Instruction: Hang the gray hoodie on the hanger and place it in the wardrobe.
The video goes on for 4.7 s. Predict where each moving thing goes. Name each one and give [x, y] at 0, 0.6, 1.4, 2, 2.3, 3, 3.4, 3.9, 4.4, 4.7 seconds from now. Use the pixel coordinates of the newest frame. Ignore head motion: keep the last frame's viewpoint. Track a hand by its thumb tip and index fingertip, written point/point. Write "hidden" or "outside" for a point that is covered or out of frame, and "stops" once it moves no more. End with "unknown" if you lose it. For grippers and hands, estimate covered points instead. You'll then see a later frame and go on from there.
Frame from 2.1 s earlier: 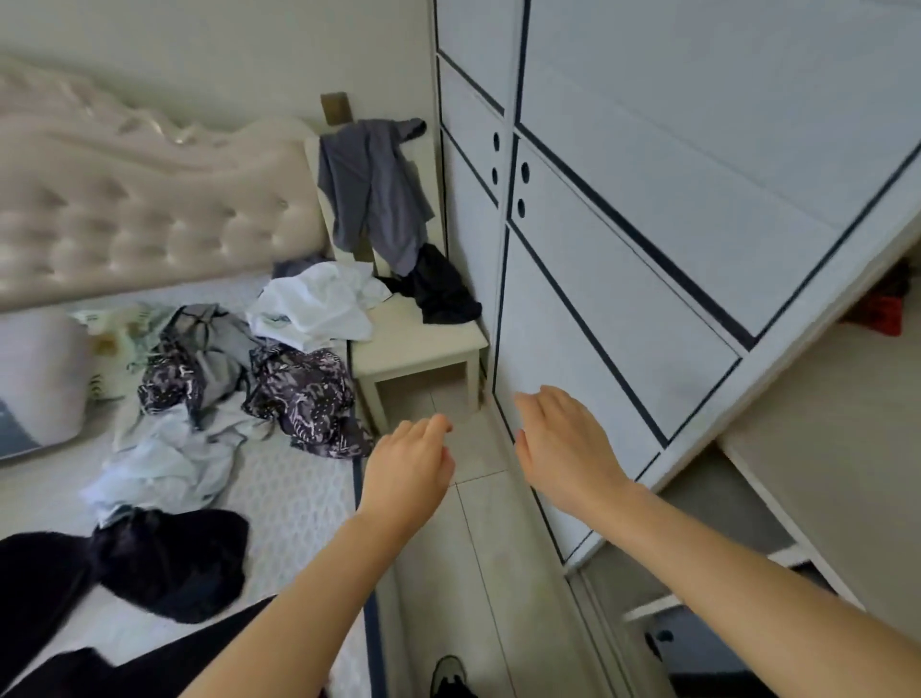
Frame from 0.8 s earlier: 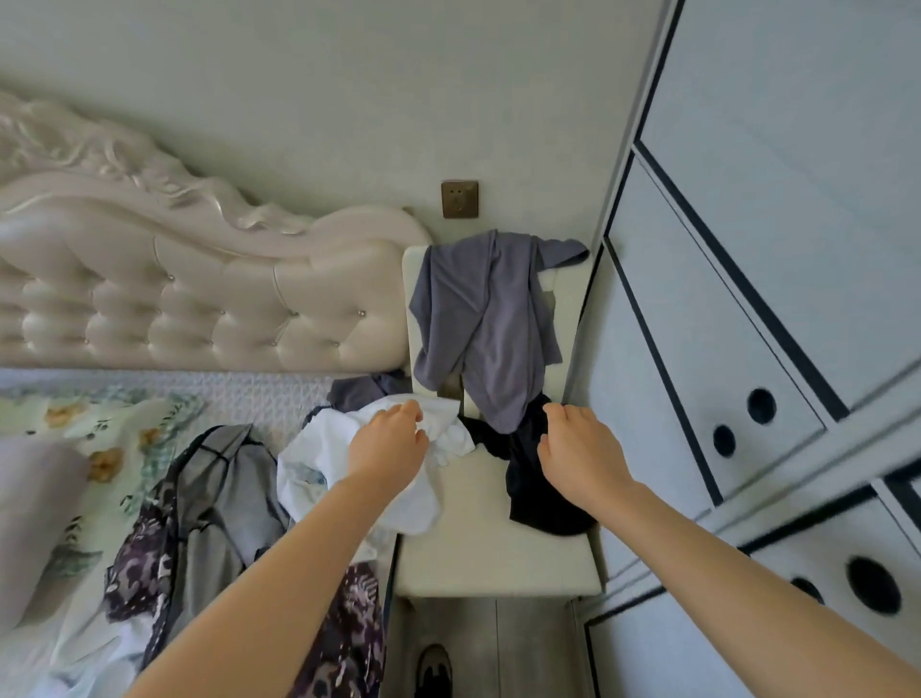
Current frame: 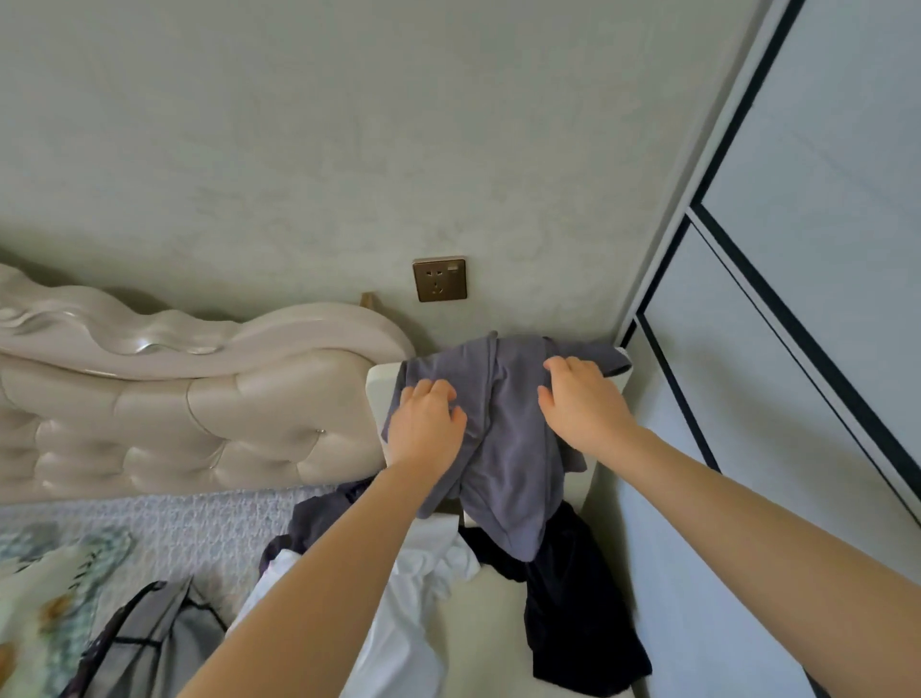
gray sweatshirt: [501, 425] [509, 420] [471, 421] [500, 515] outside outside outside outside hidden hidden
left hand: [451, 405]/[449, 394] [486, 368]/[463, 345] [384, 393]/[393, 404] [505, 673]/[537, 669] outside unknown
right hand: [541, 383]/[551, 369] [528, 329]/[544, 349] [548, 412]/[547, 423] [602, 606]/[552, 615] outside unknown

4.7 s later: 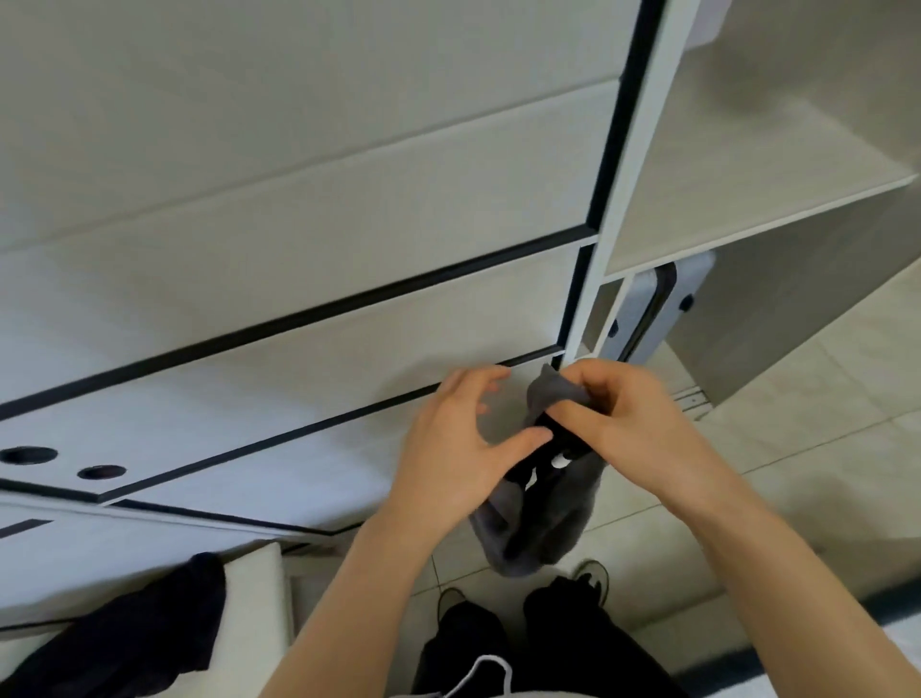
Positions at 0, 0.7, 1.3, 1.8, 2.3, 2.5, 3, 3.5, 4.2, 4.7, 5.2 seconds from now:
gray sweatshirt: [544, 489] [765, 367] [739, 230] [799, 201] [874, 226] outside outside outside outside outside outside
left hand: [550, 428]/[518, 373] [722, 281]/[719, 282] [794, 58]/[776, 90] [802, 76]/[777, 106] [691, 193]/[694, 205] [742, 137]/[757, 121] outside outside outside unknown
right hand: [548, 404]/[548, 417] [763, 289]/[768, 280] [763, 223]/[761, 216] [851, 166]/[843, 168] [907, 84]/[910, 81] outside outside outside outside unknown

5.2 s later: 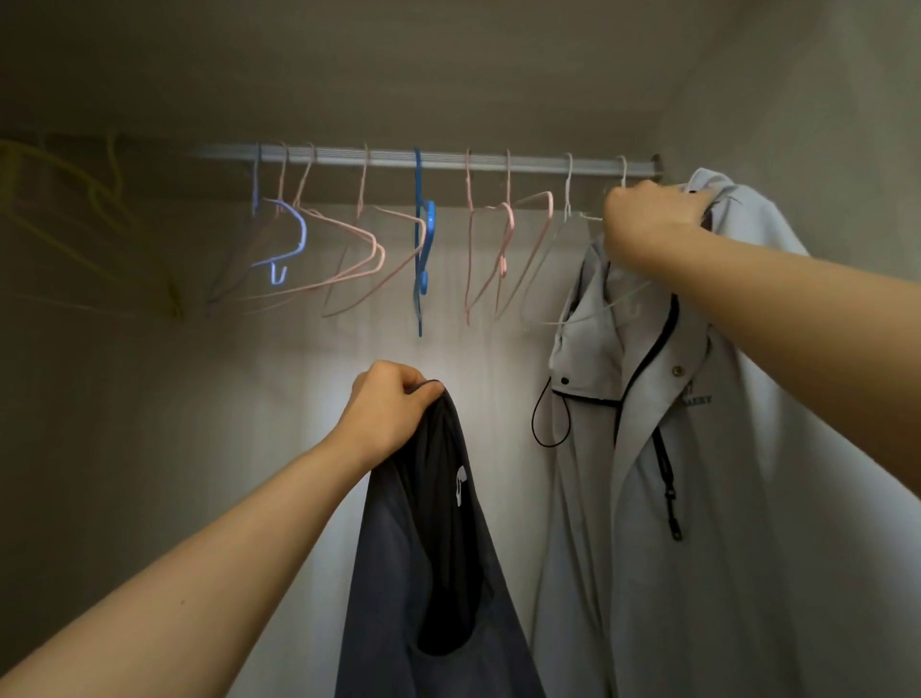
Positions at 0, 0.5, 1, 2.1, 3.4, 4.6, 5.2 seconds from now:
gray sweatshirt: [429, 568] [408, 571] [406, 629] outside outside outside outside
white wire hanger: [604, 259] [580, 230] [580, 282] outside outside outside outside
left hand: [433, 379]/[419, 410] [425, 383]/[426, 402] [415, 392]/[416, 414] [260, 670]/outside [315, 661]/[322, 680] [263, 596]/[201, 678] [229, 619]/[181, 689]
right hand: [641, 235]/[634, 224] [620, 224]/[609, 217] [612, 290]/[622, 282] outside outside outside outside

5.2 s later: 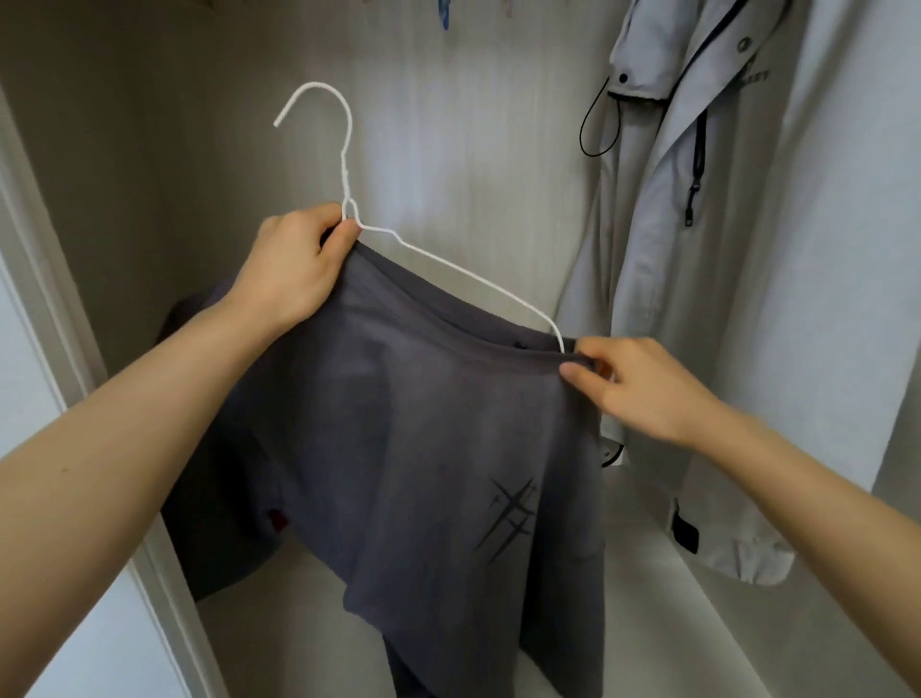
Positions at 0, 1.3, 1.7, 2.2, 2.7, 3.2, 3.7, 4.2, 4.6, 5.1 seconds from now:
gray sweatshirt: [417, 461] [468, 301] [475, 279] [495, 297] [577, 312] [657, 321] [651, 291] [609, 210] [611, 159] [585, 161]
white wire hanger: [381, 281] outside outside outside [599, 28] [665, 32] outside outside outside outside
left hand: [353, 215]/[333, 254] outside/[334, 31] outside/[332, 13] [371, 5]/[356, 57] [475, 51]/[469, 75] [570, 179]/[579, 127] [690, 58]/[666, 38] [627, 135]/[633, 40] [626, 35]/outside [607, 73]/[595, 49]
right hand: [564, 366]/[588, 384] [619, 16]/[625, 65] outside/[650, 26] [627, 19]/[585, 24] [718, 51]/[662, 62] [751, 53]/[724, 57] outside outside outside outside

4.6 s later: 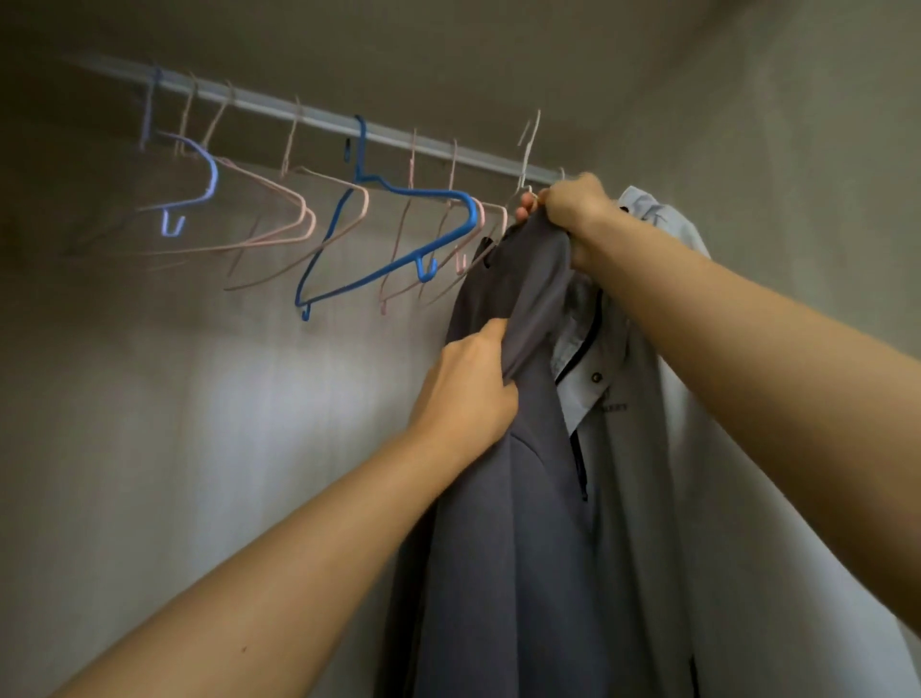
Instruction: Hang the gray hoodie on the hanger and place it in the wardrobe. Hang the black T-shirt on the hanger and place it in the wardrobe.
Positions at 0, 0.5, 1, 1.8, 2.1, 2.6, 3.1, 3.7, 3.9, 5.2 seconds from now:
gray sweatshirt: [504, 482] [471, 473] [501, 514] [537, 585] [537, 585] [537, 585] hidden hidden hidden hidden
white wire hanger: [521, 202] [499, 228] [507, 221] hidden hidden hidden hidden hidden hidden hidden
left hand: [506, 371]/[513, 323] [485, 391]/[470, 367] [501, 442]/[487, 421] outside outside unknown
right hand: [553, 208]/[540, 195] [522, 231]/[501, 223] [507, 280]/[504, 249] outside/[411, 674] outside unknown

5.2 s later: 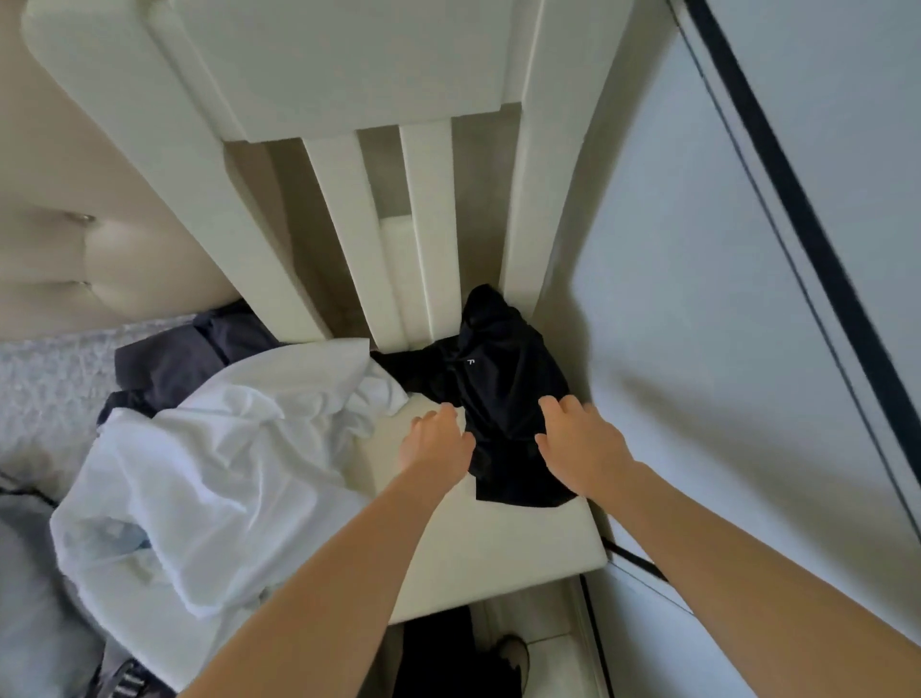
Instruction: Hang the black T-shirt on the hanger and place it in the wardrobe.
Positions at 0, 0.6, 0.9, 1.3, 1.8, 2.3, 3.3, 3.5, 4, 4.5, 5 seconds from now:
black T-shirt: [504, 396] [505, 400] [510, 397] [527, 404] [612, 496] hidden hidden hidden hidden hidden hidden
left hand: [463, 428]/[450, 413] [479, 437]/[471, 424] [471, 416]/[453, 397] [475, 362]/[445, 306] [457, 383]/[513, 382] unknown
right hand: [537, 428]/[546, 406] [531, 365]/[545, 373] [552, 361]/[545, 373] [573, 354]/[558, 363] [912, 489]/[882, 544] unknown

